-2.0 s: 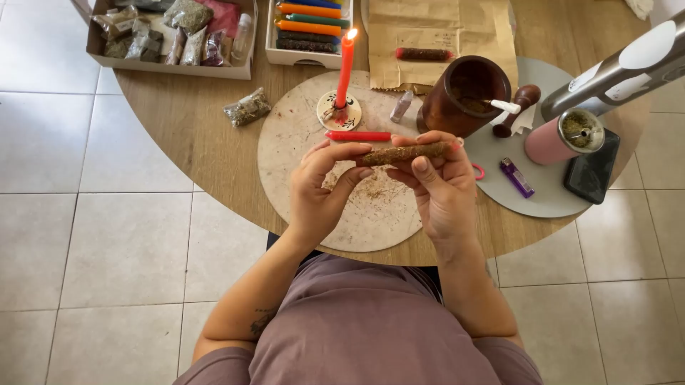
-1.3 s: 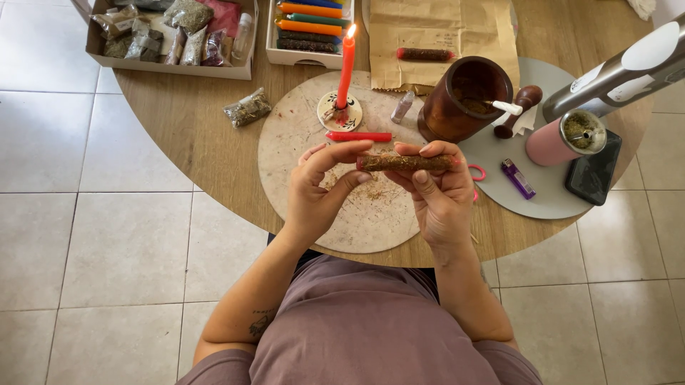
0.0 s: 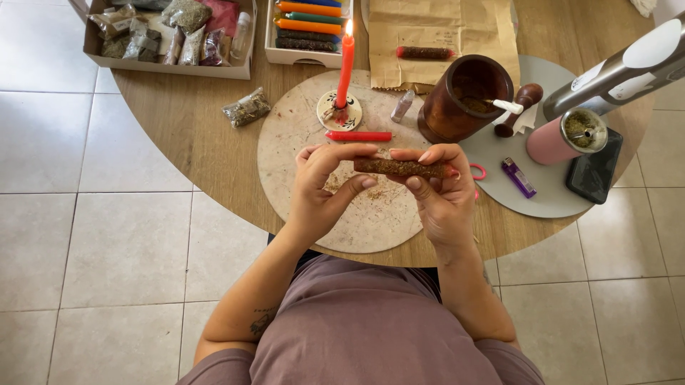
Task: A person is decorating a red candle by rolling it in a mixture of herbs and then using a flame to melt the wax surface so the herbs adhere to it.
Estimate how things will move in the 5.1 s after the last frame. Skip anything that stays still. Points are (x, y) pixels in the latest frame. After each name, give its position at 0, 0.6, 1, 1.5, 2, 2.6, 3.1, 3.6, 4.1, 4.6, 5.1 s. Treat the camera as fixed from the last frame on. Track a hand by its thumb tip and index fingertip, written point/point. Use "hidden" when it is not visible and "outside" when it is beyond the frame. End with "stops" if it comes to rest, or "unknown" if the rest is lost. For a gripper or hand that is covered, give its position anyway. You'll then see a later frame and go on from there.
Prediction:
herb-coated red candle: (405, 168) (397, 169) (401, 172) (409, 170) (410, 170) (407, 169) (405, 169) (371, 169) (366, 169) (363, 169) (358, 172)
left hand: (378, 178)/(373, 147) (378, 173)/(375, 153) (383, 182)/(378, 164) (376, 180)/(368, 155) (374, 178)/(366, 157) (375, 177)/(367, 163) (373, 173)/(368, 157) (360, 161)/(364, 140) (354, 156)/(365, 140) (344, 154)/(365, 151) (342, 149)/(362, 145)
right hand: (411, 175)/(427, 161) (401, 175)/(423, 159) (401, 178)/(414, 165) (401, 179)/(417, 165) (402, 178)/(421, 165) (403, 175)/(417, 162) (408, 174)/(418, 162) (379, 188)/(381, 171) (373, 184)/(374, 172) (373, 183)/(362, 175) (370, 187)/(358, 179)

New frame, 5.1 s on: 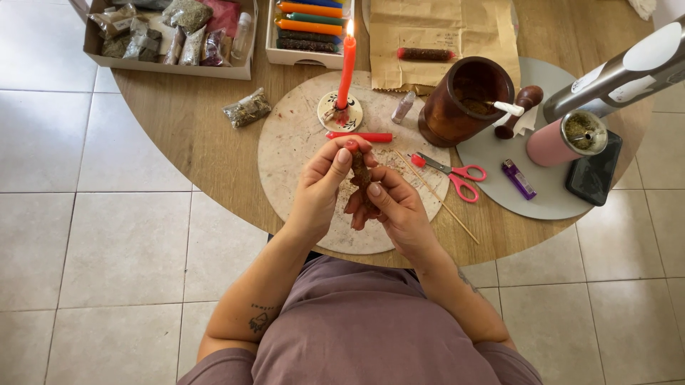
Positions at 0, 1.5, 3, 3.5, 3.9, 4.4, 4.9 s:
herb-coated red candle: (361, 171) (367, 164) (361, 178) (362, 179) (366, 182) (359, 177) (397, 161)
left hand: (345, 148)/(365, 144) (357, 156)/(379, 148) (362, 161)/(362, 134) (351, 156)/(360, 132) (360, 163)/(357, 146) (343, 148)/(368, 148) (356, 168)/(351, 140)
right hand: (373, 186)/(360, 179) (373, 187)/(364, 174) (370, 194)/(351, 191) (371, 195)/(351, 194) (377, 198)/(357, 196) (371, 196)/(356, 190) (423, 176)/(431, 155)

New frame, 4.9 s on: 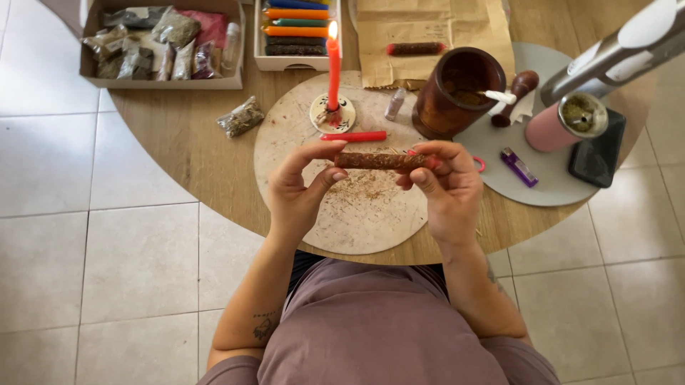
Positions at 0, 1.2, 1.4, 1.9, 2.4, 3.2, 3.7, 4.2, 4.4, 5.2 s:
herb-coated red candle: (385, 161) outside (419, 9) (407, 30) (402, 32) (391, 35) (391, 35) (391, 35) hidden hidden
left hand: (346, 171)/(338, 143) (313, 173)/(316, 168) (313, 167)/(316, 165) (317, 164)/(319, 163) (316, 166)/(317, 165) (315, 164)/(317, 163) (314, 168)/(305, 175) (305, 161)/(302, 150) (310, 166)/(305, 164) (345, 145)/(346, 131)
right hand: (414, 174)/(422, 152) outside (418, 22)/(415, 9) (410, 35)/(403, 29) (416, 49)/(406, 30) (400, 40)/(388, 15) outside unknown

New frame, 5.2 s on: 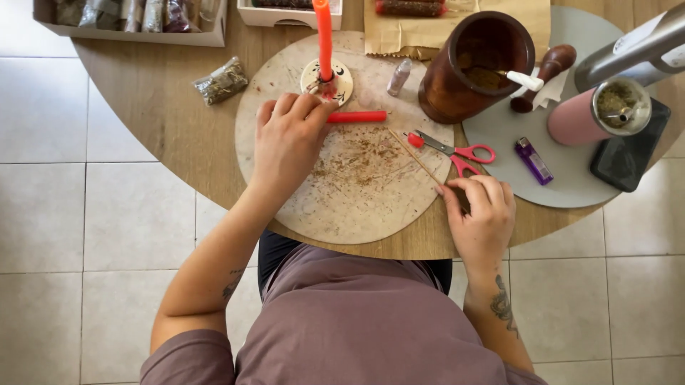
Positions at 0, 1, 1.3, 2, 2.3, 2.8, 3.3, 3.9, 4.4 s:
plain red candle: (351, 117) (352, 164) (369, 159) stops
small gold spoon with white handle: (513, 76) (513, 76) (498, 69) (503, 104) (505, 119) (508, 144) (507, 130) (501, 126) (540, 107)
dark wooden mortar: (476, 67) (476, 67) (476, 67) (487, 128) (490, 125) (505, 112) (505, 109) (510, 104) (491, 68)
thin wooden skewer: (430, 173) (455, 194) stops
left hand: (330, 125)/(331, 110) (332, 165)/(330, 152) (448, 144)/(439, 20) (476, 170)/(529, 92) (479, 167)/(532, 90) (496, 170)/(539, 66) (497, 167)/(532, 58) (494, 156)/(525, 50) (480, 120)/outside
right hand: (439, 184)/(452, 184) (503, 119)/(548, 105) (505, 67)/(510, 62) (525, 143)/(526, 135) (553, 161)/(535, 145) (530, 149)/(517, 144) (530, 139)/(522, 132) (524, 133)/(520, 128) (580, 128)/(565, 118)

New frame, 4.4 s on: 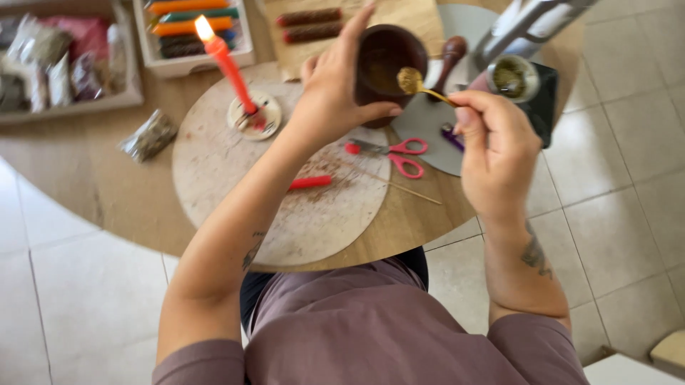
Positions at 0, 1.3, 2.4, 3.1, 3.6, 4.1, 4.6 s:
plain red candle: (305, 183) (285, 184) stops
small gold spoon with white handle: (437, 95) (288, 171) (329, 170) (312, 168) (289, 173) (289, 175) (330, 171)
dark wooden mortar: (389, 71) (352, 80) stops
left hand: (395, 117)/(367, 11) (253, 192)/(246, 183) stops
right hand: (465, 106)/(453, 100) (301, 168)/(292, 169) (342, 169)/(336, 166) (328, 167)/(321, 169) (304, 170)/(296, 171) (305, 172)/(297, 173) (346, 169)/(337, 171)

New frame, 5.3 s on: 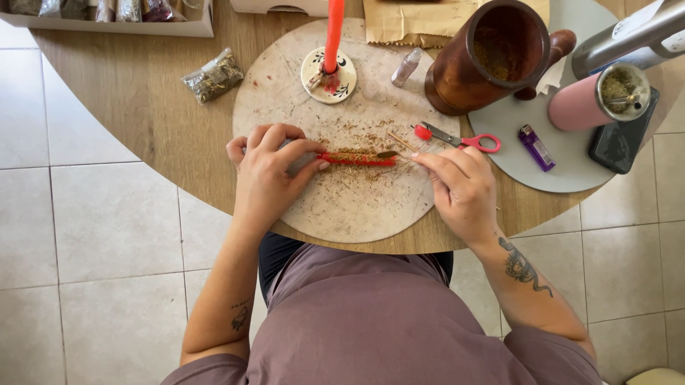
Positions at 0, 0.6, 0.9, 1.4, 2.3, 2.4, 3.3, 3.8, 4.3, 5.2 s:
small gold spoon with white handle: (407, 157) (480, 102) (521, 72) (502, 96) (386, 147) (382, 146) (377, 157) (405, 160) (527, 76) (530, 66)
left hand: (323, 160)/(319, 152) (325, 160)/(321, 152) (325, 160)/(319, 153) (325, 162)/(320, 153) (324, 161)/(318, 151) (321, 156)/(318, 150) (322, 169)/(321, 157) (323, 169)/(322, 157) (323, 166)/(321, 160) (343, 192)/(321, 145)
right hand: (428, 159)/(417, 159) (518, 37)/(511, 40) (526, 68)/(517, 66) (519, 100)/(512, 95) (401, 144)/(394, 146) (396, 143)/(389, 146) (394, 156)/(384, 155) (424, 165)/(415, 163) (547, 83)/(542, 84) (376, 197)/(388, 143)

